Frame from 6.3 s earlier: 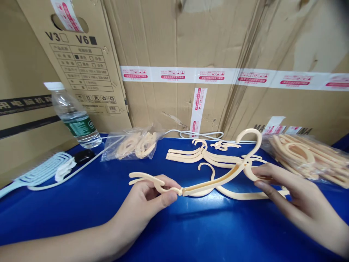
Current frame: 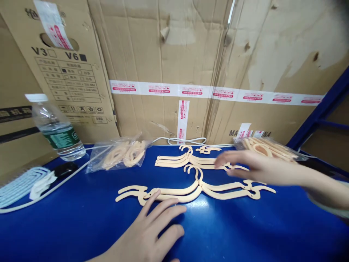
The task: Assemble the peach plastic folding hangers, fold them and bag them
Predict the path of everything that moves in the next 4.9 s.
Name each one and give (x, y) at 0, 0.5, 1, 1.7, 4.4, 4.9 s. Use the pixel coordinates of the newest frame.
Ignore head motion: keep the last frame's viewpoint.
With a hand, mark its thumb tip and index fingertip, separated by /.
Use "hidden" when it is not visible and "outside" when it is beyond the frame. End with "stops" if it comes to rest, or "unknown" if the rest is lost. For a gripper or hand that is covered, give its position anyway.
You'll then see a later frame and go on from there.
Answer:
peach folding hanger: (189, 159) (189, 159) (189, 159) (190, 159) hidden (202, 193)
peach hanger end piece: (206, 151) (208, 146) (200, 181) (153, 184) hidden (137, 198)
left hand: (173, 250)/(181, 235) (168, 252)/(183, 238) (176, 230)/(187, 196) (164, 183)/(163, 190) unknown
right hand: (227, 174)/(217, 169) (207, 146)/(208, 147) (193, 188)/(198, 185) (208, 163)/(206, 164) unknown

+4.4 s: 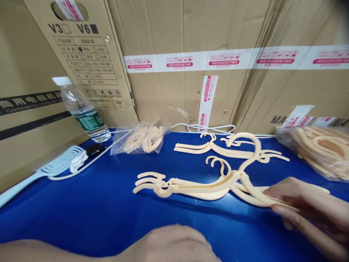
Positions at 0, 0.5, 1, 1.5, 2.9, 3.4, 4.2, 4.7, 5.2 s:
peach folding hanger: hidden (231, 193) (232, 188) (230, 180) (231, 180) (228, 184) stops
peach hanger end piece: hidden (153, 189) (154, 186) (157, 178) stops
peach hanger end piece: (236, 143) (236, 143) (236, 143) (236, 143) (236, 143) (236, 143) (240, 142) (237, 135) (201, 194)

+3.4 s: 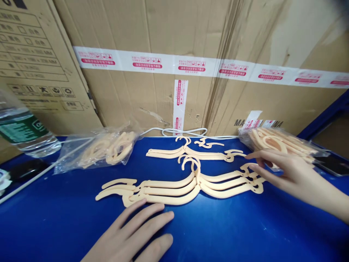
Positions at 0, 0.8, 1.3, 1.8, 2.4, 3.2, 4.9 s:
peach folding hanger: (185, 151) (185, 151) (185, 151) (185, 151) (186, 151) (227, 169) (222, 189)
peach hanger end piece: (210, 145) (211, 145) (206, 139) (167, 212) (144, 196) (125, 192) (118, 204)
left hand: (158, 250)/(172, 240) (160, 259)/(169, 241) outside/(172, 247) (163, 229)/(168, 228) (149, 198)/(154, 211) (144, 192)/(134, 201) (141, 217)/(122, 218)
right hand: (252, 166)/(247, 161) (207, 146)/(207, 146) (207, 143)/(206, 143) (166, 241)/(173, 222) (207, 156)/(203, 153) (241, 178)/(234, 172) unknown

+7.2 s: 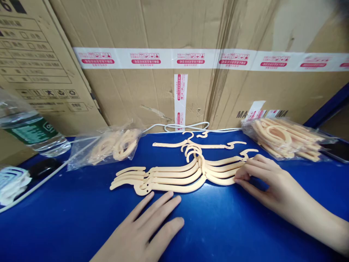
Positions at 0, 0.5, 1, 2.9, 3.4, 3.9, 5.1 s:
peach folding hanger: (188, 141) (188, 141) (188, 141) (188, 141) (188, 141) (188, 141) (196, 128)
peach hanger end piece: (203, 135) (203, 135) (203, 135) (203, 135) (201, 133) (186, 136) (137, 183)
right hand: (239, 176)/(239, 183) (237, 180)/(238, 185) (240, 216)/(227, 220) (234, 168)/(225, 165) (201, 134)/(200, 136) (199, 136)/(200, 136) (215, 145)/(221, 144)

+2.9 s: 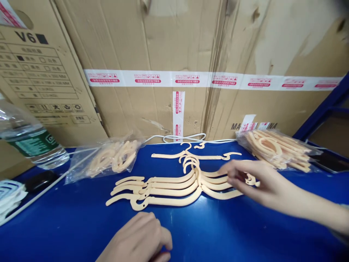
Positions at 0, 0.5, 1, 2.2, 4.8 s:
peach folding hanger: (185, 152) (185, 152) (185, 152) (193, 142) (203, 196)
peach hanger end piece: (200, 146) (200, 145) (183, 150) (134, 200) (124, 217)
right hand: (229, 180)/(221, 178) (199, 146)/(198, 148) (196, 150)/(197, 150) (211, 158)/(217, 157) (232, 206)/(221, 199)

